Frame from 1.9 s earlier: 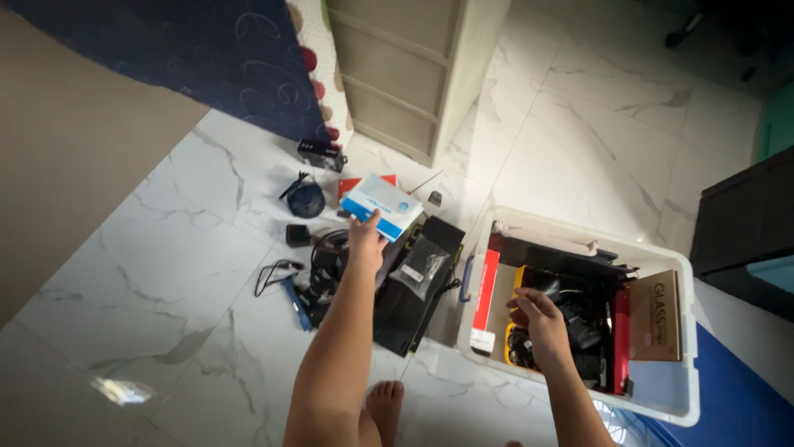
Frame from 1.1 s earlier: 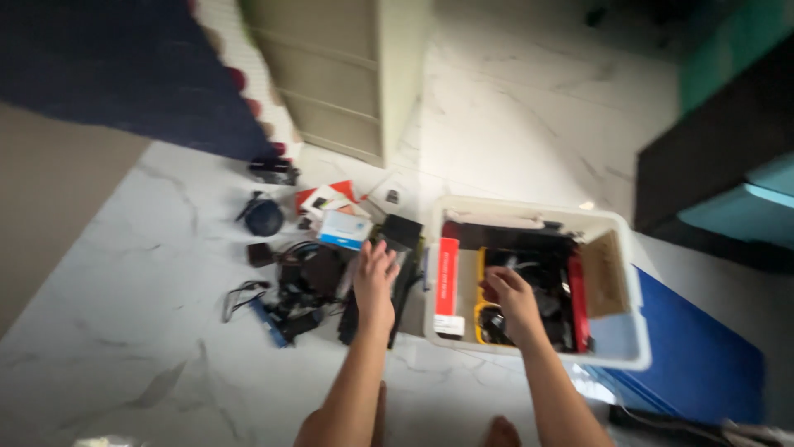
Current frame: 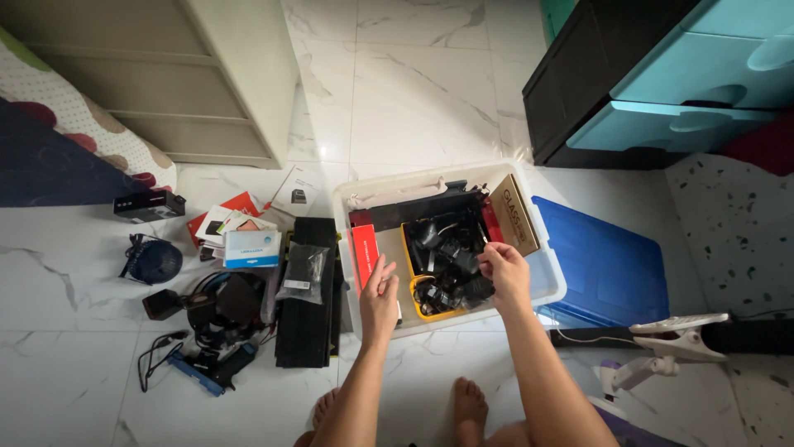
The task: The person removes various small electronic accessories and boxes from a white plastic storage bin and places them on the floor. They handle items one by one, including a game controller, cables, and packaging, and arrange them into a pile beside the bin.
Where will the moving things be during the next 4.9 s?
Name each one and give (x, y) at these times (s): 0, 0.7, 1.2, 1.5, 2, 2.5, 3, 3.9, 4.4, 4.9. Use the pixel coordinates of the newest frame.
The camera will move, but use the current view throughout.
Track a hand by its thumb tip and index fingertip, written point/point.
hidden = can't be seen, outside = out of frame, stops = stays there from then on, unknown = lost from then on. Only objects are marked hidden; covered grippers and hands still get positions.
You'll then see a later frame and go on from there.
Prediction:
black and white game controller: (462, 258) (450, 247) (452, 240) (443, 243) (390, 278) (331, 271) (330, 275) (331, 278) (333, 278) (319, 282)
left hand: (395, 277)/(382, 255) (396, 281)/(379, 257) (391, 282)/(373, 258) (386, 278)/(365, 256) (364, 275)/(378, 261) (343, 274)/(334, 263) (350, 273)/(346, 275) (347, 270)/(343, 269) (347, 270)/(340, 266) (315, 272)/(317, 267)
right hand: (487, 247)/(487, 246) (448, 262)/(461, 239) (448, 266)/(453, 236) (436, 256)/(450, 226) (416, 266)/(389, 269) (391, 270)/(374, 271) (389, 266)/(380, 264) (392, 276)/(380, 270) (394, 282)/(386, 273) (375, 291)/(371, 274)

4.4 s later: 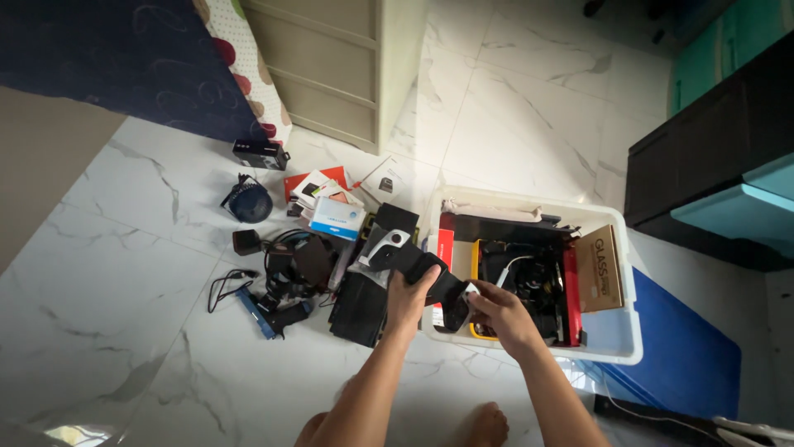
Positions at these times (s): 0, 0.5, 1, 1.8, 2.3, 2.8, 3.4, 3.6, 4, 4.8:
black and white game controller: (422, 272) (406, 271) (384, 222) (330, 206) (337, 200) stops
left hand: (437, 269)/(427, 263) (404, 261)/(402, 258) (335, 270)/(317, 263) (328, 285)/(312, 272) (384, 271)/(390, 262) (425, 282)/(435, 281) (431, 279)/(441, 283) (425, 277)/(435, 281) (416, 276)/(426, 280) (408, 280)/(419, 283)
right hand: (475, 295)/(467, 285) (454, 298)/(451, 280) (413, 252)/(412, 243) (357, 222)/(361, 222) (457, 245)/(450, 238) (548, 283)/(538, 279) (549, 288)/(545, 286) (540, 286)/(537, 285) (516, 282)/(514, 285) (434, 302)/(432, 282)

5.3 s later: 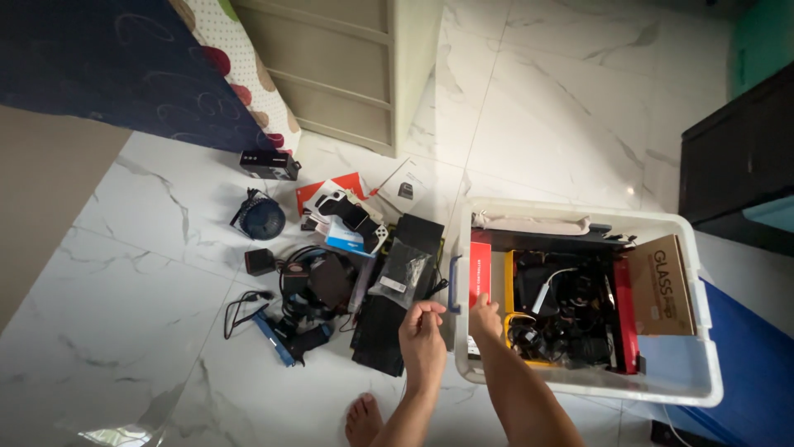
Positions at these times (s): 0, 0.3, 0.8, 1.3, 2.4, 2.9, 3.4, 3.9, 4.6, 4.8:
red and white game controller box: (480, 273) (484, 271) (547, 282) (510, 310) (502, 277) (497, 293) (474, 274) (485, 270) (465, 276) (462, 283)
left hand: (430, 308)/(442, 311) (438, 305)/(450, 309) (447, 298)/(454, 298) (496, 333)/(492, 326) (486, 317)/(480, 293) (474, 309)/(471, 288) (474, 318)/(461, 280) (485, 322)/(456, 275) (458, 312)/(448, 279) (439, 303)/(453, 293)
right hand: (475, 305)/(483, 296) (472, 303)/(491, 295) (562, 321)/(574, 312) (565, 322)/(555, 306) (540, 328)/(547, 296) (551, 353)/(555, 319) (536, 318)/(537, 294) (537, 327)/(546, 289) (541, 333)/(551, 292) (550, 331)/(566, 300)

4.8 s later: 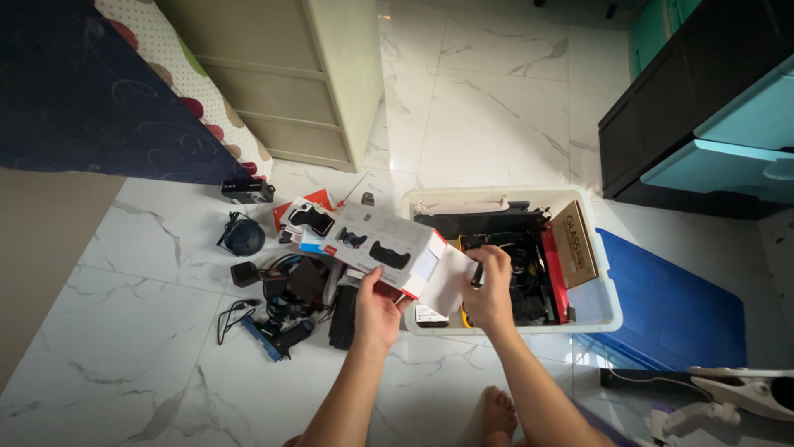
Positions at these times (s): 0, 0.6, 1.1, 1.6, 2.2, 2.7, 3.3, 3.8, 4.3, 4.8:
red and white game controller box: (383, 246) (391, 256) (416, 232) (397, 246) (391, 254) (397, 253) (388, 249) (391, 251) (389, 261) (388, 253)
left hand: (376, 271)/(390, 264) (396, 275)/(380, 266) (414, 274)/(412, 260) (403, 267)/(403, 250) (380, 273)/(400, 262) (386, 275)/(404, 262) (366, 267)/(392, 253) (372, 268)/(390, 254) (398, 274)/(391, 268) (374, 265)/(389, 262)
right hand: (465, 280)/(472, 252) (437, 300)/(444, 257) (454, 283)/(453, 252) (481, 269)/(469, 256) (474, 266)/(462, 258) (475, 265)/(460, 265) (475, 276)/(458, 269) (477, 262)/(459, 260) (468, 269)/(456, 266) (467, 265)/(457, 259)

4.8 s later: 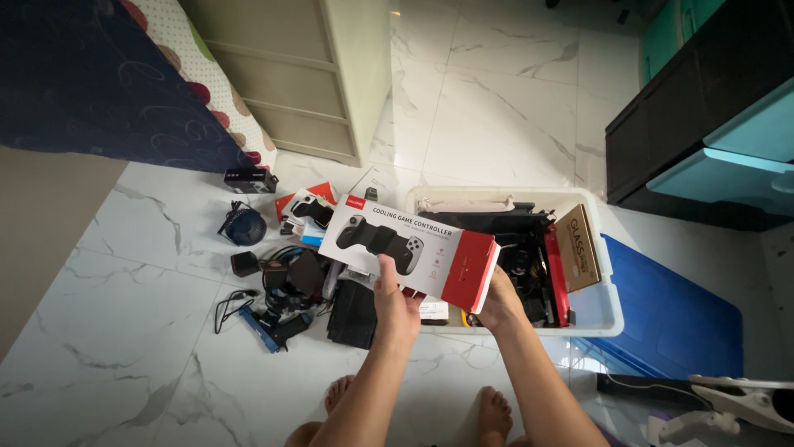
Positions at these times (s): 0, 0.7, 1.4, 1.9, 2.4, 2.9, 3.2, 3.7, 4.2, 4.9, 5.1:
red and white game controller box: (396, 247) (389, 247) (374, 238) (378, 250) (395, 239) (395, 243) (392, 244) (382, 240) (405, 244) (344, 242) (354, 226)
white molded plastic tray: hidden hidden hidden (435, 283) (409, 284) (406, 288) (415, 287) (439, 275) (452, 273) (469, 270) (462, 267)
left hand: (382, 258)/(396, 256) (370, 262)/(381, 253) (359, 262)/(398, 247) (377, 254)/(410, 249) (360, 255)/(408, 241) (359, 255)/(401, 241) (362, 252)/(408, 243) (381, 251)/(418, 251) (376, 267)/(387, 241) (321, 265)/(342, 233) (350, 261)/(371, 239)
right hand: (474, 263)/(464, 256) (465, 268)/(467, 250) (416, 302)/(446, 268) (430, 300)/(446, 265) (413, 310)/(421, 280) (420, 311)/(422, 305) (429, 302)/(431, 287) (425, 300)/(449, 254) (497, 259)/(478, 250) (497, 264)/(475, 261) (483, 268)/(471, 245)

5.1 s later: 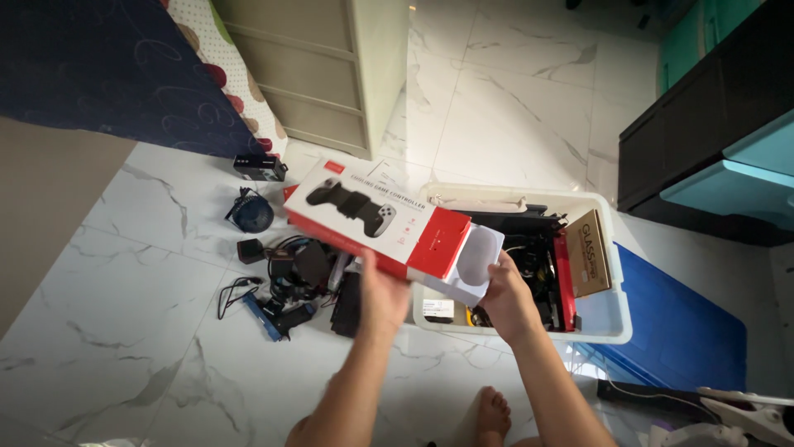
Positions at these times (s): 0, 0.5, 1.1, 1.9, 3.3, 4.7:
red and white game controller box: (366, 217) (379, 214) (326, 221) (253, 247) (341, 288) (341, 288)
white molded plastic tray: (473, 264) (485, 258) (454, 255) (424, 239) (409, 246) (259, 259)
left hand: (360, 252)/(381, 231) (405, 253)/(400, 243) (347, 249)/(362, 236) (278, 266)/(294, 254) (398, 268)/(391, 254) (262, 282)/(250, 268)
right hand: (495, 267)/(482, 243) (489, 262)/(478, 240) (486, 274)/(473, 256) (474, 261)/(459, 248) (464, 267)/(449, 260) (413, 270)/(405, 270)

